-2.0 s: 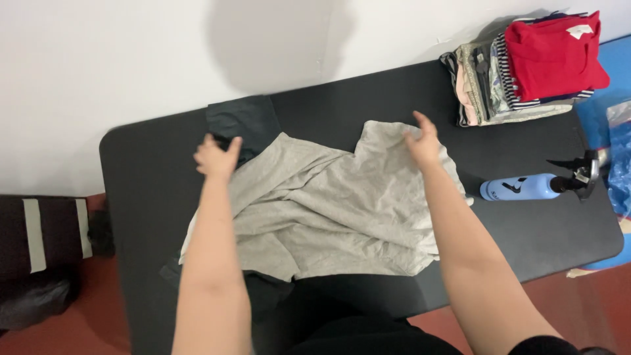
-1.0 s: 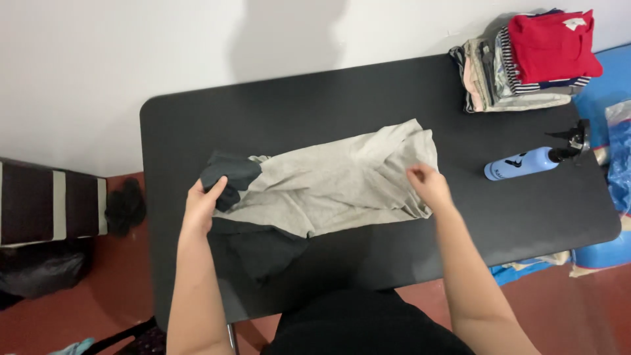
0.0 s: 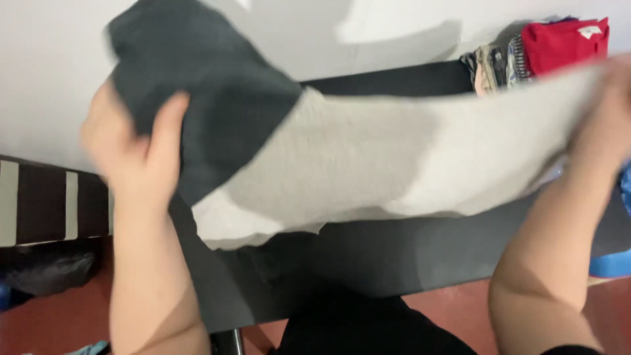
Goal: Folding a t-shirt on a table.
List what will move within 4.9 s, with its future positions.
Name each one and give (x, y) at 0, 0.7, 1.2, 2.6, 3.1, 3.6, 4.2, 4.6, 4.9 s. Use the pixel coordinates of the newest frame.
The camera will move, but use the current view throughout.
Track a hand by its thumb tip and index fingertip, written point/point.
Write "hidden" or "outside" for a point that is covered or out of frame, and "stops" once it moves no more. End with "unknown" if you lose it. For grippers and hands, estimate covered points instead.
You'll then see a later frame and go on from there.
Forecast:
light gray t-shirt with dark sleeves: (345, 158) (289, 148) (289, 150) (317, 167) (306, 170) (285, 183) (318, 123) (332, 105) (291, 149)
left hand: (177, 94)/(152, 68) (299, 182)/(290, 175) (319, 200)/(308, 196) (275, 218)/(273, 210) (208, 249)/(205, 251) (200, 247)/(169, 245) (146, 96)/(150, 86) (166, 104)/(138, 74) (184, 168)/(161, 148)
right hand: (583, 55)/(588, 52) (387, 136)/(388, 131) (409, 156)/(413, 157) (461, 209)/(448, 206) (442, 190)/(451, 193) (385, 206)/(400, 206) (507, 110)/(495, 109) (505, 125)/(491, 107) (394, 167)/(403, 176)

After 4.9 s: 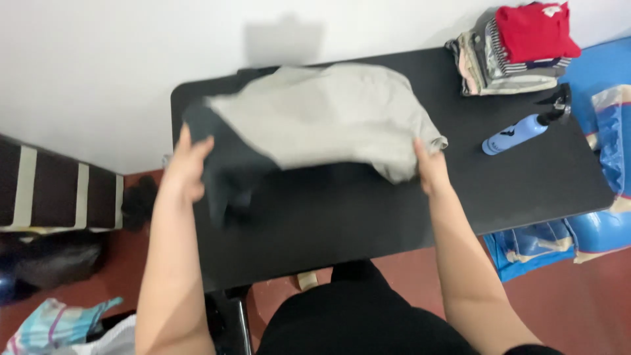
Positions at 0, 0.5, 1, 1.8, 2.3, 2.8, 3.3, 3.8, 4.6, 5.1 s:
light gray t-shirt with dark sleeves: (311, 118) (318, 161) (349, 13) (331, 165) (327, 171) (317, 185) (317, 189) (327, 168) stops
left hand: (214, 133)/(192, 116) (234, 225)/(226, 218) outside (246, 219)/(230, 198) (262, 221)/(252, 204) (318, 193)/(327, 189) (325, 199)/(326, 191) (339, 197)/(341, 183) (279, 211)/(268, 194) (276, 207)/(271, 192)
right hand: (411, 134)/(420, 144) (413, 198)/(412, 208) (575, 2)/outside (397, 204)/(400, 212) (442, 217)/(445, 210) (388, 191)/(388, 177) (431, 200)/(431, 182) (357, 218)/(350, 197) (322, 221)/(317, 201) (431, 184)/(439, 170)

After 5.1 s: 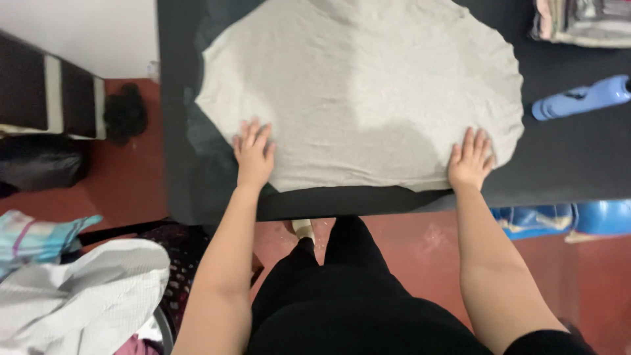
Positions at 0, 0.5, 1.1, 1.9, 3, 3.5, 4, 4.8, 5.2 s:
light gray t-shirt with dark sleeves: (345, 89) (345, 89) (334, 130) (340, 128) (329, 114) (319, 115) (348, 109) (341, 114) (341, 110)
left hand: (274, 145)/(270, 127) (247, 205)/(227, 195) (209, 215)/(207, 195) (202, 165)/(202, 162) (217, 189)/(220, 179) (207, 200)/(207, 189) (194, 177)/(204, 173) (174, 108)/(172, 102) (230, 158)/(214, 150)
right hand: (456, 146)/(470, 130) (402, 206)/(409, 182) (429, 189)/(423, 176) (433, 188)/(428, 177) (460, 161)/(480, 150) (438, 113)/(441, 106) (402, 196)/(401, 173) (455, 143)/(455, 135) (389, 162)/(386, 145)

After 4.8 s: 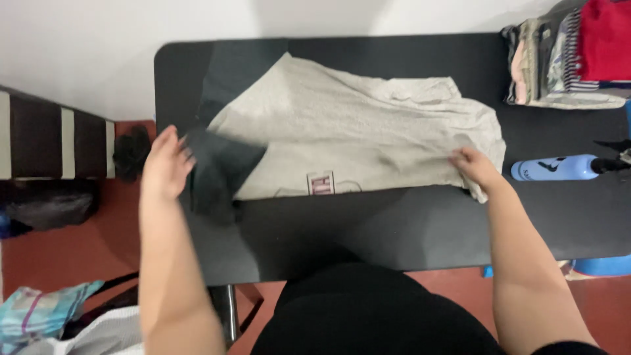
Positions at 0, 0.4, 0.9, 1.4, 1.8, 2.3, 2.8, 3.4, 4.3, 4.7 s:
light gray t-shirt with dark sleeves: (335, 138) (336, 136) (346, 124) (356, 132) (365, 130) (366, 128) (364, 125) (352, 118) stops
left hand: (175, 137)/(174, 131) (230, 182)/(214, 175) (231, 189)/(230, 191) (303, 194)/(305, 175) (257, 167)/(271, 173) (257, 168)/(262, 166) (257, 174)/(261, 186) (292, 158)/(287, 137) (264, 161)/(246, 144) (236, 132)/(221, 122)
right hand: (451, 161)/(451, 154) (386, 182)/(382, 165) (476, 163)/(491, 151) (304, 183)/(308, 160) (428, 177)/(412, 185) (410, 155)/(419, 156) (417, 154)/(428, 144) (380, 150)/(387, 125) (491, 134)/(505, 118) (443, 99)/(445, 93)

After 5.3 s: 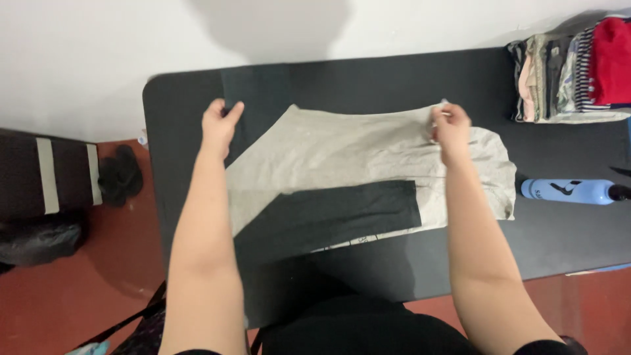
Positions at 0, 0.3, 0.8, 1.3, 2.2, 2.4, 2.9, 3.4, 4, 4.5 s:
light gray t-shirt with dark sleeves: (350, 177) (352, 194) (355, 205) (355, 223) (352, 207) (355, 206) (363, 200) (346, 208) (353, 219) (355, 219)
left hand: (241, 108)/(233, 109) (231, 191)/(215, 190) (253, 217)/(246, 212) (262, 266)/(257, 258) (262, 243)/(258, 233) (274, 253)/(269, 250) (273, 203)/(271, 198) (252, 219)/(255, 214) (273, 247)/(276, 240) (284, 216)/(282, 212)
right hand: (435, 112)/(436, 111) (451, 167)/(454, 166) (363, 194)/(359, 184) (297, 181)/(295, 180) (317, 181)/(321, 155) (381, 204)/(390, 176) (403, 206)/(404, 190) (402, 226)/(397, 216) (312, 239)/(298, 221) (436, 223)/(431, 208)

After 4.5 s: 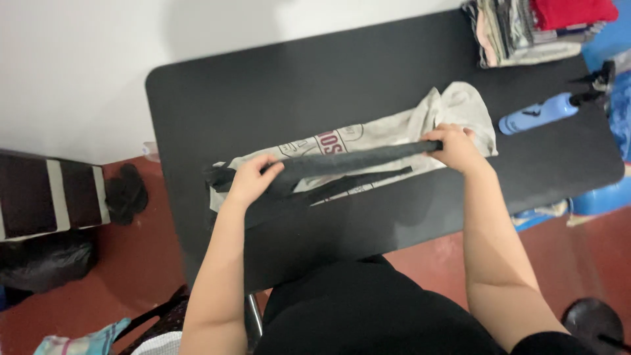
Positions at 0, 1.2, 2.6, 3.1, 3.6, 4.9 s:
light gray t-shirt with dark sleeves: (350, 160) (356, 160) (334, 165) (312, 173) (310, 177) (289, 183)
left hand: (282, 164)/(280, 162) (314, 185)/(312, 176) (283, 189)/(277, 167) (281, 190)/(274, 168) (258, 178)/(265, 171) (273, 196)/(263, 174)
right hand: (427, 154)/(421, 141) (422, 133)/(428, 129) (441, 121)/(446, 105) (422, 138)/(438, 137) (354, 147)/(363, 129) (331, 164)/(335, 142)

